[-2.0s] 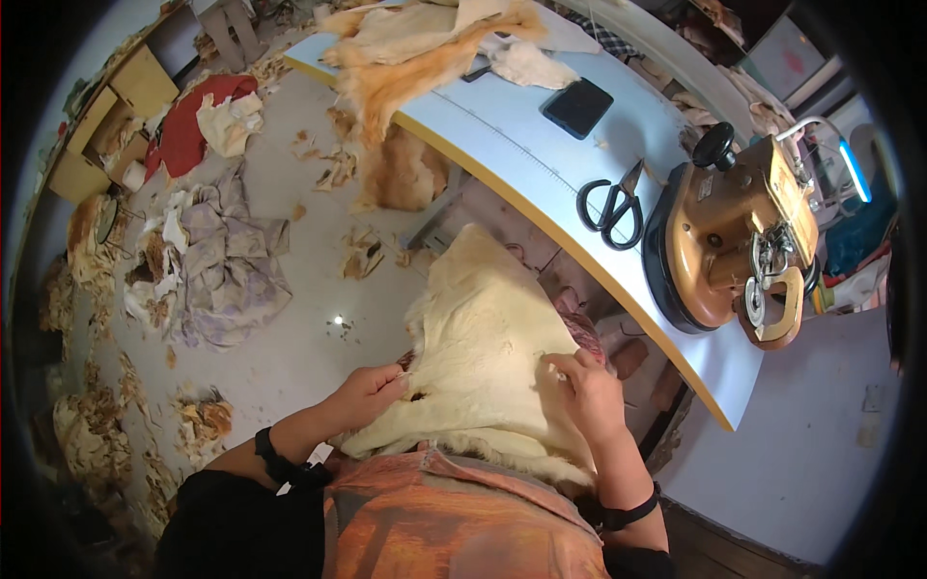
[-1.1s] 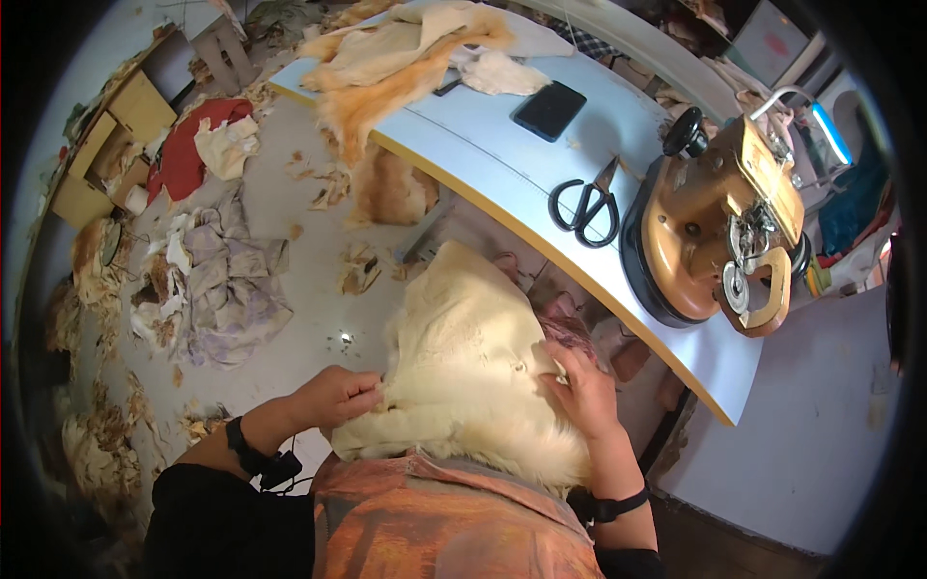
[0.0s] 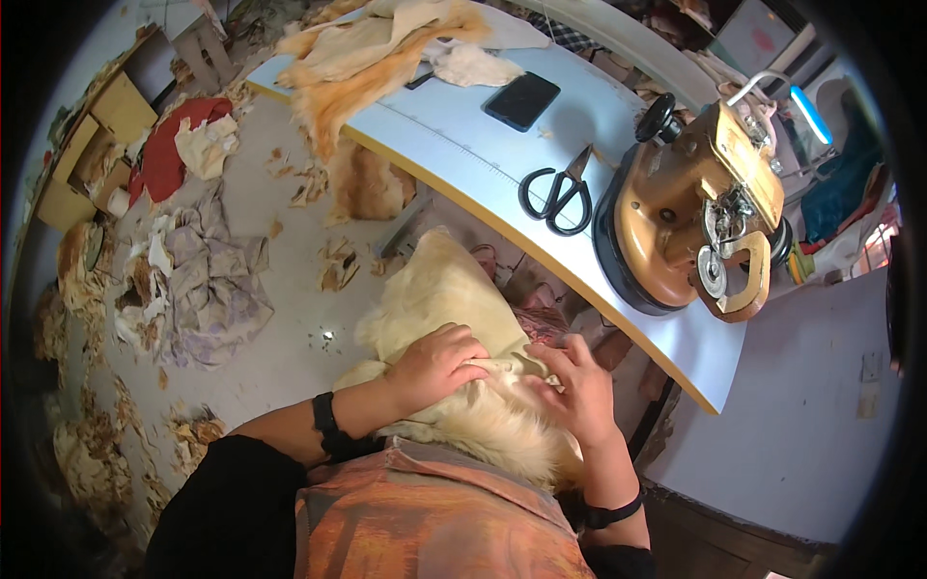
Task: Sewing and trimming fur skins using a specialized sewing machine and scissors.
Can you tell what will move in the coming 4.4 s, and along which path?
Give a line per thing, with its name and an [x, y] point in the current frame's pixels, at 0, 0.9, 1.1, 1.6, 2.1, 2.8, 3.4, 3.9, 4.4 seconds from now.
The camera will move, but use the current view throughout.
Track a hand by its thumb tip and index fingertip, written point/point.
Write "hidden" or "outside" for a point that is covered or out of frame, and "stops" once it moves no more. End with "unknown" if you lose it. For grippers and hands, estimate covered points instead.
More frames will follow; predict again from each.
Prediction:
cream fur pelt: [456, 355] [464, 353] [466, 360] [465, 362] [467, 366] [466, 366] [467, 366] [467, 364] [476, 368]
black-handled scissors: [561, 193] [563, 203] [560, 222] [575, 382] [563, 373] [558, 377] [544, 377] [540, 379] [557, 256]
slim metal tweezers: hidden hidden hidden hidden [667, 340] [655, 343] [643, 350] [644, 356] hidden
right hand: [534, 377]/[534, 354] [561, 231]/[586, 221] [570, 254]/[591, 236] [578, 394]/[584, 374] [573, 395]/[591, 365] [564, 396]/[587, 368] [548, 396]/[573, 371] [542, 400]/[567, 374] [552, 276]/[553, 283]

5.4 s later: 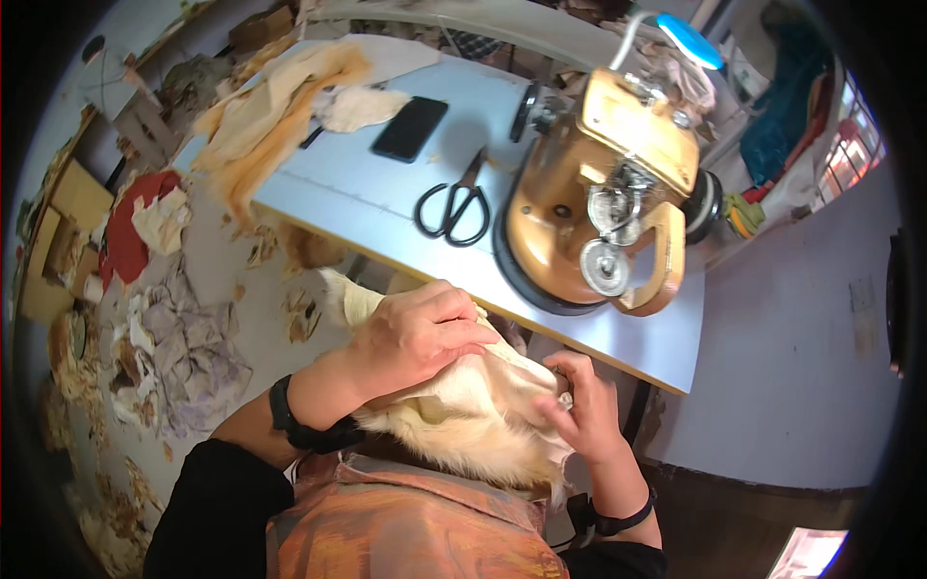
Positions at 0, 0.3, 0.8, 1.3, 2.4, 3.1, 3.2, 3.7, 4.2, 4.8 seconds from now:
cream fur pelt: [463, 398] [518, 365] [530, 318] [535, 319] [544, 341] [550, 335] [554, 332] [535, 361] [460, 395] [412, 443]
slim metal tweezers: hidden hidden hidden hidden [683, 325] [718, 271] [718, 267] hidden hidden hidden
left hand: [476, 349]/[496, 337] [524, 293]/[541, 286] [548, 249]/[569, 227] [541, 248]/[564, 227] [560, 262]/[567, 243] [569, 270]/[573, 243] [572, 269]/[578, 245] [541, 308]/[548, 289] [389, 354]/[393, 364] [328, 363]/[347, 376]
right hand: [532, 390]/[546, 366] [583, 346]/[594, 331] [612, 294]/[621, 283] [608, 291]/[617, 277] [647, 304]/[652, 297] [709, 246]/[702, 255] [705, 237]/[703, 261] [616, 349]/[621, 343] [538, 450]/[541, 448] [582, 458]/[586, 458]

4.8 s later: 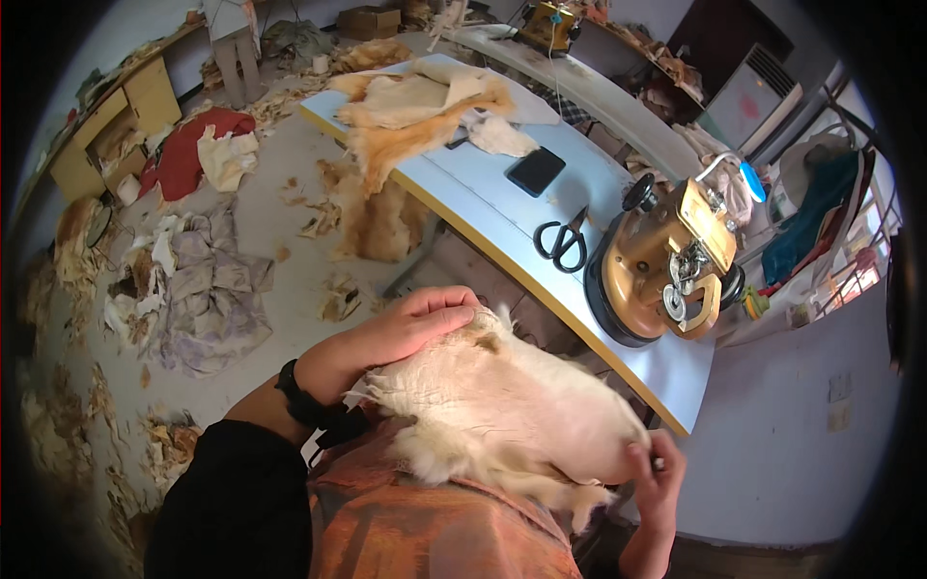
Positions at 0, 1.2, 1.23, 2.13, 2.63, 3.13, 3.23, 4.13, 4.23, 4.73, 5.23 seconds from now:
cream fur pelt: [507, 405] [516, 380] [518, 380] [533, 391] [502, 389] [500, 396] [501, 393] [511, 384] [513, 382] [525, 386] [512, 370]
slim metal tweezers: hidden [573, 391] [572, 392] [570, 431] hidden hidden hidden [586, 403] [588, 402] hidden hidden
left hand: [472, 315]/[478, 332] [472, 371]/[472, 383] [473, 374]/[473, 385] [478, 394]/[487, 419] [454, 360]/[471, 371] [454, 358]/[464, 347] [467, 381]/[479, 354] [457, 399]/[468, 383] [458, 398]/[468, 383] [453, 395]/[466, 386] [441, 385]/[454, 376]
right hand: [628, 444]/[627, 448] [493, 404]/[482, 381] [492, 406]/[480, 385] [489, 443]/[486, 425] [521, 433]/[527, 404] [522, 418]/[517, 391] [523, 419]/[519, 391] [502, 412]/[502, 393] [509, 413]/[505, 394] [556, 282]/[556, 263] [564, 273]/[584, 260]

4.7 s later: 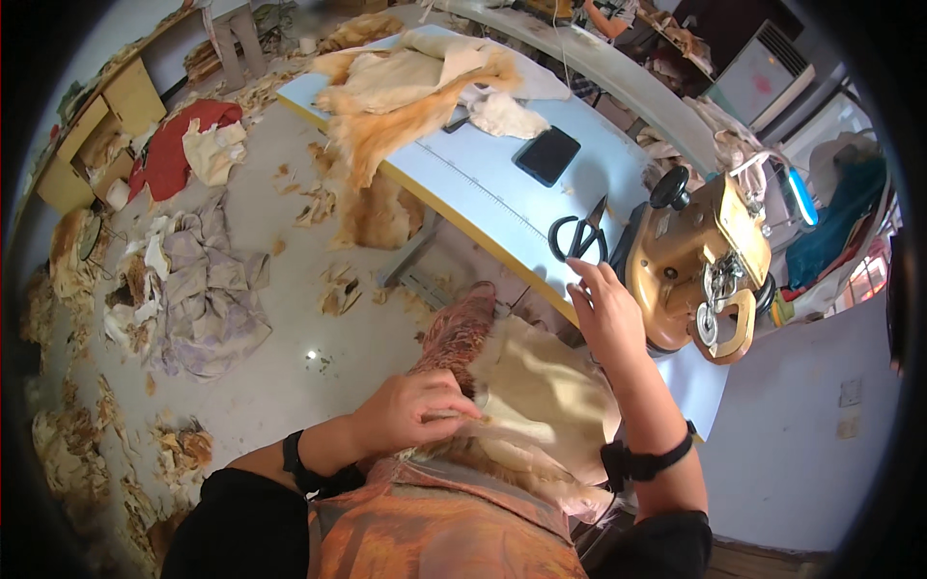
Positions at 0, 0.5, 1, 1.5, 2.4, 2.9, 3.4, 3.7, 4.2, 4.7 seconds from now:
cream fur pelt: [539, 413] [525, 394] [520, 411] [533, 418] stops
black-handled scissors: [582, 234] [578, 247] [591, 408] [552, 433] [549, 439] [545, 444] [540, 445] [534, 446] [524, 445] [579, 318]
slim metal tweezers: hidden hidden hidden [666, 402] [657, 405] [646, 413] [639, 420] [634, 423] [629, 418] hidden
left hand: [460, 423]/[475, 414] [447, 412]/[461, 401] [460, 414]/[472, 405] [468, 424]/[474, 414] [464, 433]/[469, 416] [464, 439]/[471, 424] [464, 443]/[472, 427] [464, 444]/[472, 424] [466, 444]/[473, 426] [467, 433]/[476, 414]
right hand: [573, 289]/[573, 267] [581, 271]/[602, 256] [573, 418]/[582, 402] [556, 472]/[592, 429] [544, 466]/[585, 438] [537, 468]/[579, 440] [529, 466]/[569, 439] [521, 468]/[563, 441] [513, 466]/[556, 442] [572, 343]/[590, 333]

